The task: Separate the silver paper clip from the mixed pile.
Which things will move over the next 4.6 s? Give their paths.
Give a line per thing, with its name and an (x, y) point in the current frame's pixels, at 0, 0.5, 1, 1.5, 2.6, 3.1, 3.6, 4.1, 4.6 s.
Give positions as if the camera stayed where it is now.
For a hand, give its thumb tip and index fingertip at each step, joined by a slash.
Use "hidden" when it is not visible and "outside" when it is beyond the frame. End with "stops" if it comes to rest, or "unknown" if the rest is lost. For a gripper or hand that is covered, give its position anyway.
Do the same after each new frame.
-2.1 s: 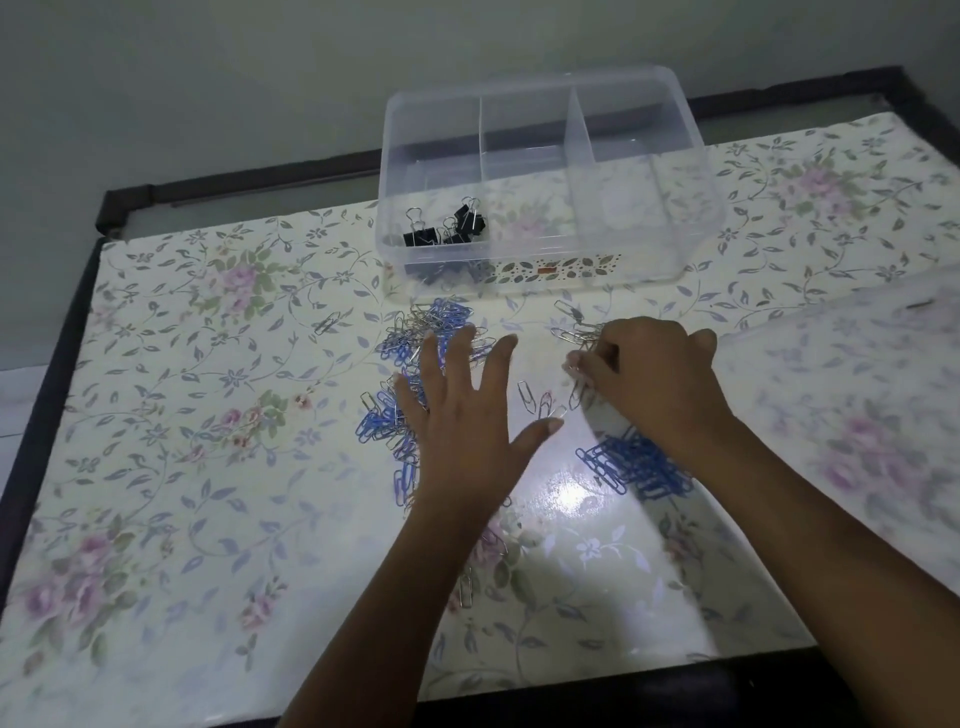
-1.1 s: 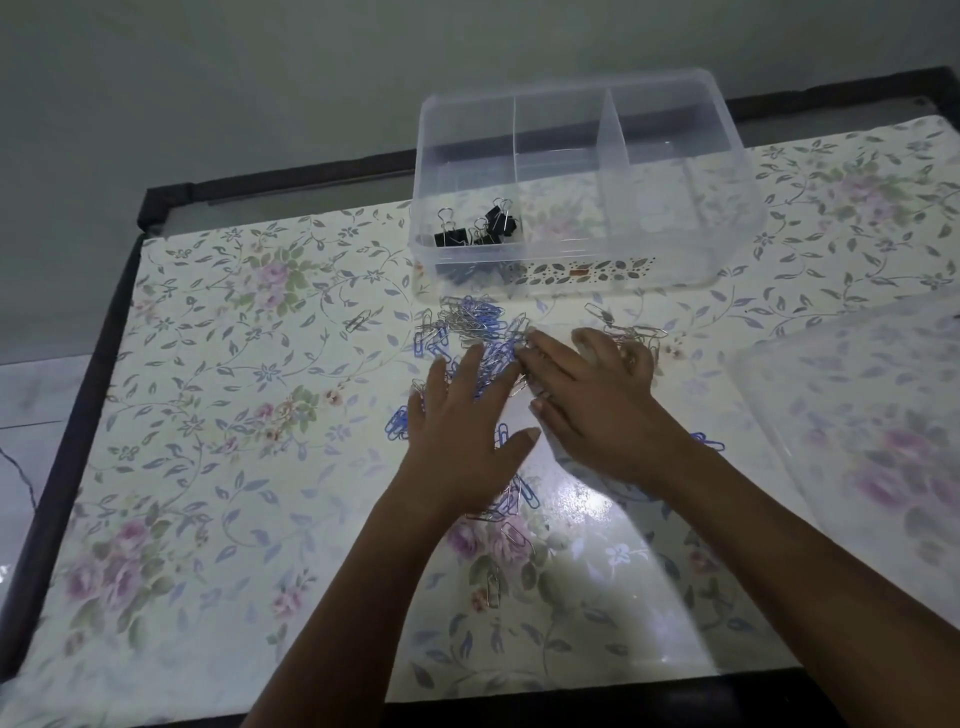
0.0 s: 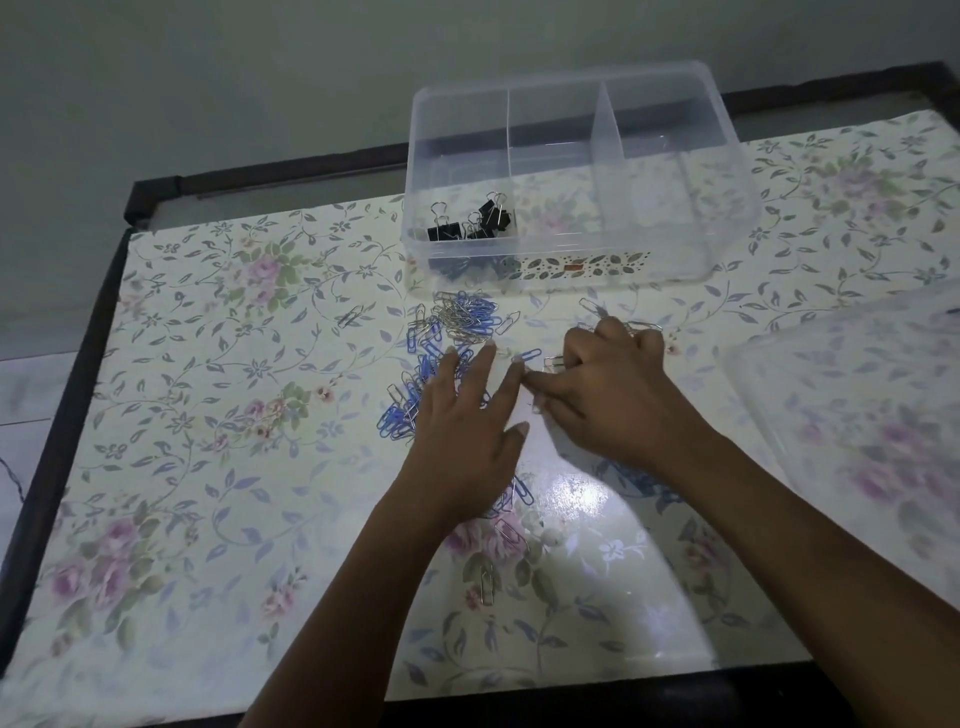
bunch of blue and silver paper clips: (430, 372) (430, 372) (470, 402) stops
blue paper clip: (528, 356) (522, 357) (580, 437) hidden hidden hidden hidden hidden hidden
left hand: (523, 422)/(512, 353) (524, 418)/(514, 354) (458, 401)/(456, 352) (464, 390)/(452, 350) (527, 444)/(483, 342) (531, 449)/(475, 327) (537, 433)/(478, 327) (504, 392)/(463, 322) (543, 424)/(502, 338)
right hand: (546, 397)/(543, 398) (546, 392)/(528, 360) (601, 437)/(554, 449) (542, 450)/(495, 442) (606, 436)/(586, 444) (510, 487)/(513, 450) (578, 489)/(606, 445) (487, 495)/(542, 468) (600, 467)/(632, 425)

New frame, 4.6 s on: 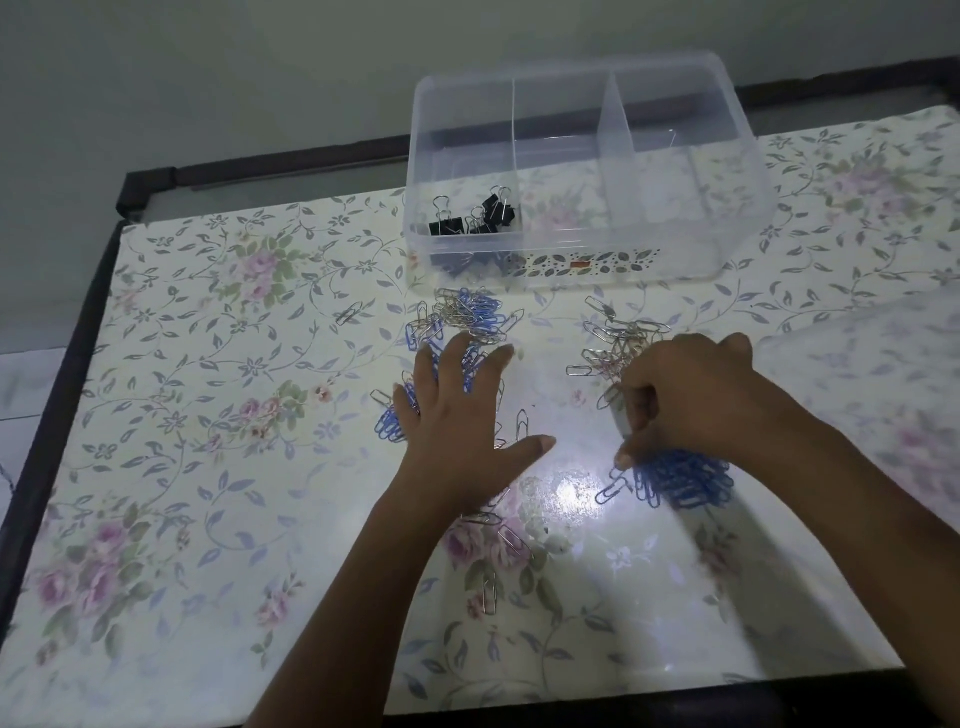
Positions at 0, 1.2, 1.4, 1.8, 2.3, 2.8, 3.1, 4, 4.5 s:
bunch of blue and silver paper clips: (468, 369) (469, 393) (464, 401) (474, 436) (460, 450) (459, 473) (469, 457) (443, 436) (451, 432)
left hand: (547, 426)/(506, 337) (468, 387)/(467, 353) (458, 373)/(450, 331) (458, 362)/(435, 317) (409, 366)/(393, 306) (410, 347)/(393, 299) (443, 415)/(449, 356) (400, 389)/(406, 380) (490, 424)/(450, 345)
right hand: (607, 471)/(641, 429) (506, 406)/(487, 395) (481, 372)/(473, 327) (456, 355)/(453, 315) (440, 360)/(422, 309) (425, 424)/(408, 395) (492, 508)/(457, 359) (473, 399)/(468, 400) (514, 420)/(508, 395)

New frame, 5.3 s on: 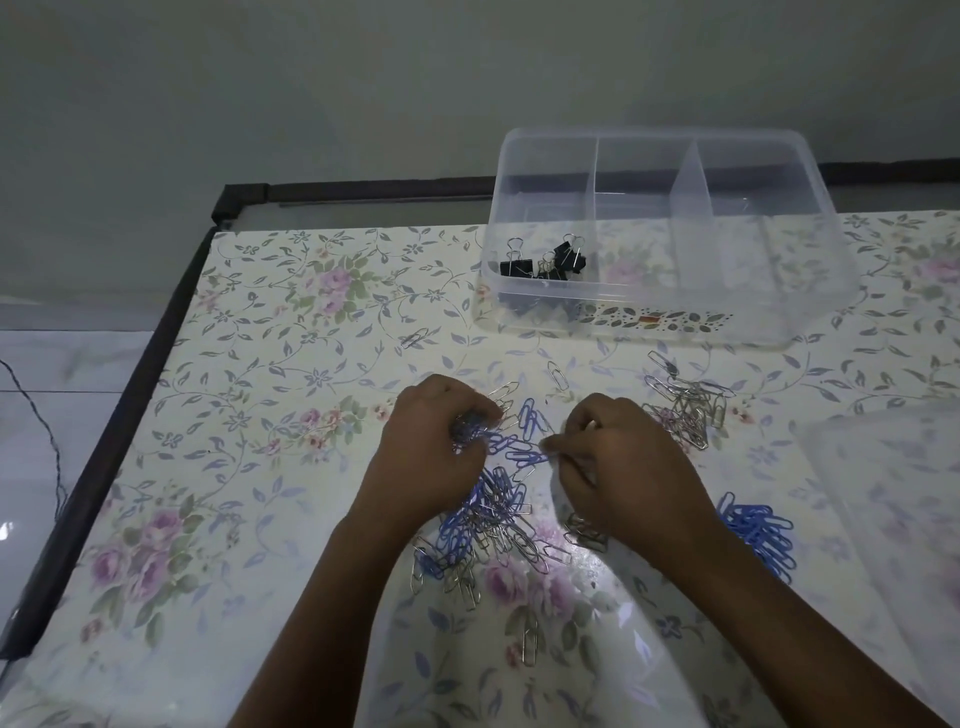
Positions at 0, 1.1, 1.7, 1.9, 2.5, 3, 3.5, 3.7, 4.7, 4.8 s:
bunch of blue and silver paper clips: (487, 495) (497, 530) stops
small bunch of silver paper clips: (585, 533) (585, 533) (585, 533) (585, 533) (596, 486) (617, 415) hidden hidden hidden hidden
silver paper clip: (558, 375) (558, 375) (558, 375) (558, 375) (558, 375) (558, 375) (604, 385) (664, 370) hidden hidden
silver paper clip: hidden (564, 408) (564, 408) (564, 408) (564, 408) (564, 408) (604, 408) hidden hidden hidden
left hand: (483, 437)/(497, 413) (544, 468)/(503, 378) (528, 442)/(495, 378) (514, 431)/(488, 381) (542, 437)/(525, 388) (514, 416)/(513, 393) (515, 431)/(521, 392) (515, 439)/(528, 423) (544, 439)/(503, 363) (551, 443)/(506, 363)
right hand: (563, 461)/(546, 455) (575, 448)/(542, 430) (623, 464)/(592, 455) (641, 477)/(637, 498) (571, 520)/(571, 486) (597, 424)/(599, 405) (621, 426)/(611, 407) (668, 431)/(665, 437) (594, 463)/(609, 458) (555, 486)/(587, 472)

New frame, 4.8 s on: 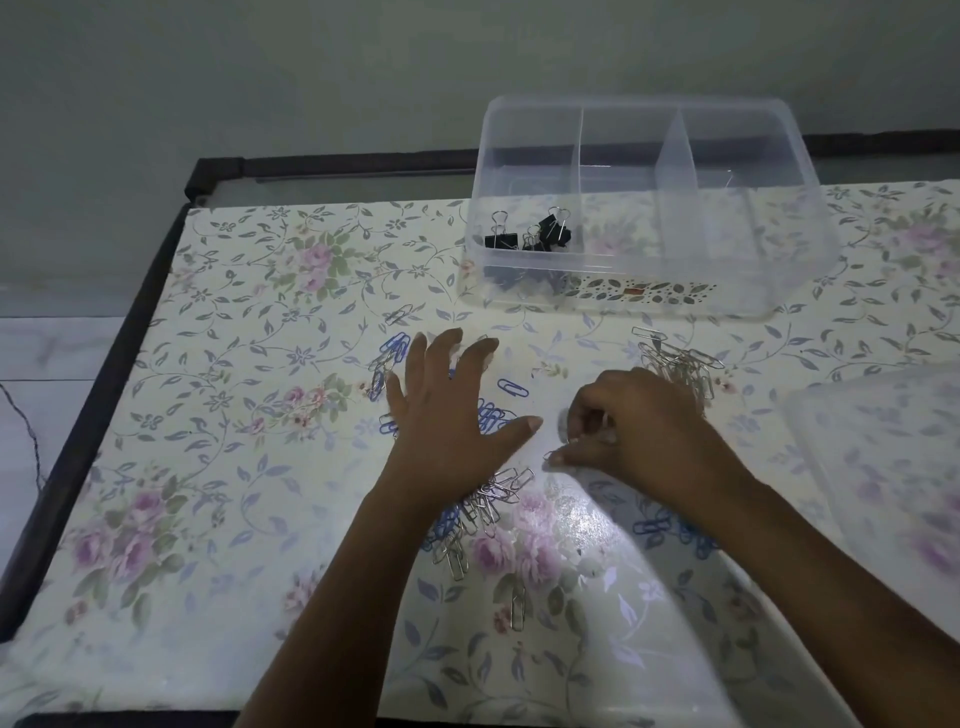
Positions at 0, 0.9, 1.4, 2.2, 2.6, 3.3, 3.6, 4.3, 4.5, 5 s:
silver paper clip: (518, 609) (518, 609) (518, 609) (518, 609) (518, 609) (536, 513) (615, 417) hidden hidden hidden
small bunch of silver paper clips: hidden hidden (486, 460) (563, 445) (592, 417) (594, 409) (594, 405) (594, 405) (592, 394) hidden
left hand: (537, 415)/(491, 338) (495, 483)/(476, 346) (478, 456)/(477, 357) (505, 431)/(478, 347) (494, 405)/(462, 347) (510, 421)/(480, 349) (520, 437)/(495, 360) (515, 420)/(492, 366) (469, 390)/(462, 357) (496, 440)/(472, 358)
right hand: (542, 457)/(573, 442) (526, 449)/(541, 429) (491, 495)/(476, 454) (537, 463)/(530, 439) (573, 431)/(571, 421) (516, 510)/(568, 473) (594, 415)/(630, 400) (615, 399)/(664, 396) (567, 396)/(570, 374) (539, 423)/(534, 404)

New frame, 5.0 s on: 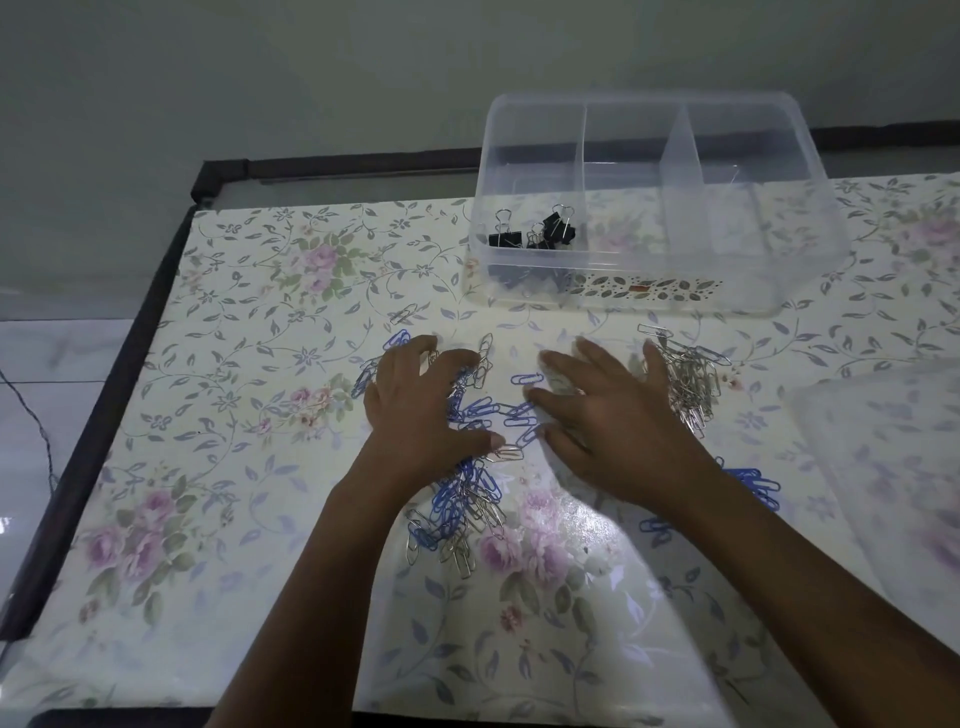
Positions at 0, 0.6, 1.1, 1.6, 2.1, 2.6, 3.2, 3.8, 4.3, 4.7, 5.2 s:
blue paper clip: (530, 435) (530, 435) (530, 435) (545, 487) (547, 490) (547, 490) (647, 499) hidden hidden hidden hidden
small bunch of silver paper clips: hidden hidden (592, 413) (592, 413) (592, 413) (592, 413) (592, 413) (608, 394) (618, 382) (628, 390) hidden
left hand: (502, 438)/(477, 357) (507, 409)/(479, 359) (510, 398)/(485, 349) (505, 400)/(476, 343) (491, 390)/(458, 339) (544, 408)/(492, 338) (482, 388)/(440, 328) (427, 381)/(411, 330) (504, 401)/(452, 332) (496, 401)/(432, 330) (524, 401)/(467, 333)
right hand: (545, 422)/(540, 402) (584, 397)/(578, 407) (599, 410)/(579, 406) (598, 459)/(572, 478) (580, 447)/(525, 438) (639, 473)/(606, 497) (630, 463)/(629, 484) (518, 435)/(489, 369) (579, 388)/(599, 319) (511, 478)/(502, 470) (579, 414)/(561, 413)

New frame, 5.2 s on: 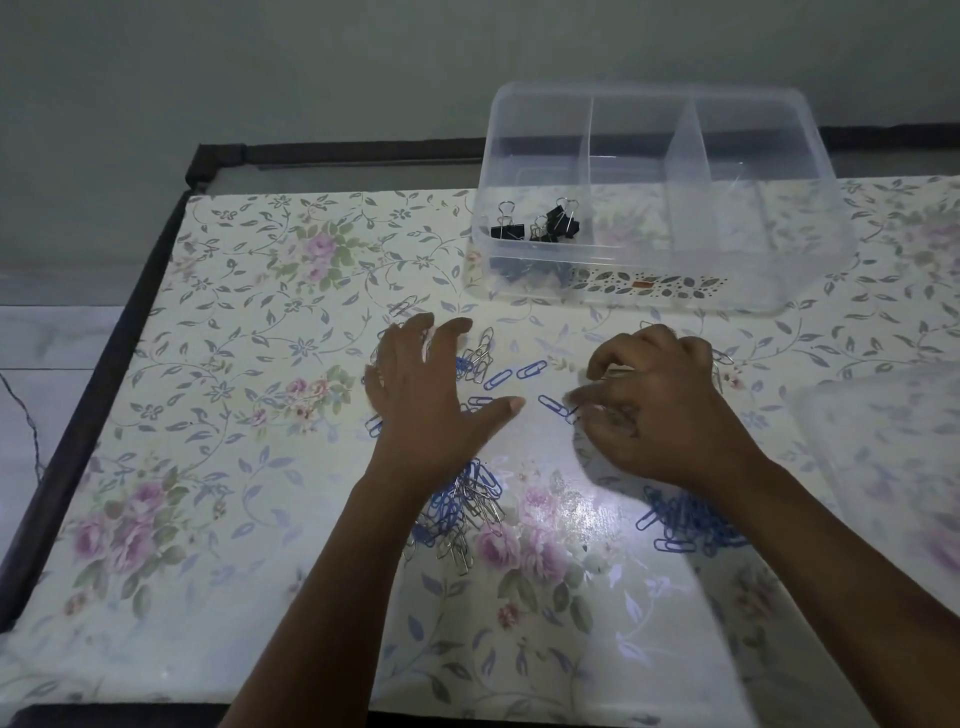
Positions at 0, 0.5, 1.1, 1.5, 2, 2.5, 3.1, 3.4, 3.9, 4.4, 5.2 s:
blue paper clip: (531, 369) (531, 369) (515, 398) hidden hidden hidden hidden hidden hidden hidden hidden
left hand: (525, 396)/(467, 327) (558, 432)/(562, 419) (458, 355)/(465, 320) (489, 371)/(502, 337) (479, 369)/(480, 330) (469, 359)/(471, 321) (448, 381)/(434, 355) (465, 381)/(451, 334) (448, 378)/(439, 343) (473, 391)/(471, 337) (446, 380)/(453, 338)
right hand: (581, 411)/(562, 409) (598, 393)/(592, 374) (528, 440)/(504, 418) (597, 450)/(581, 463) (648, 483)/(602, 504) (618, 450)/(574, 459) (527, 427)/(495, 385) (504, 404)/(498, 351) (543, 398)/(534, 387) (517, 408)/(500, 368) (522, 402)/(512, 376)

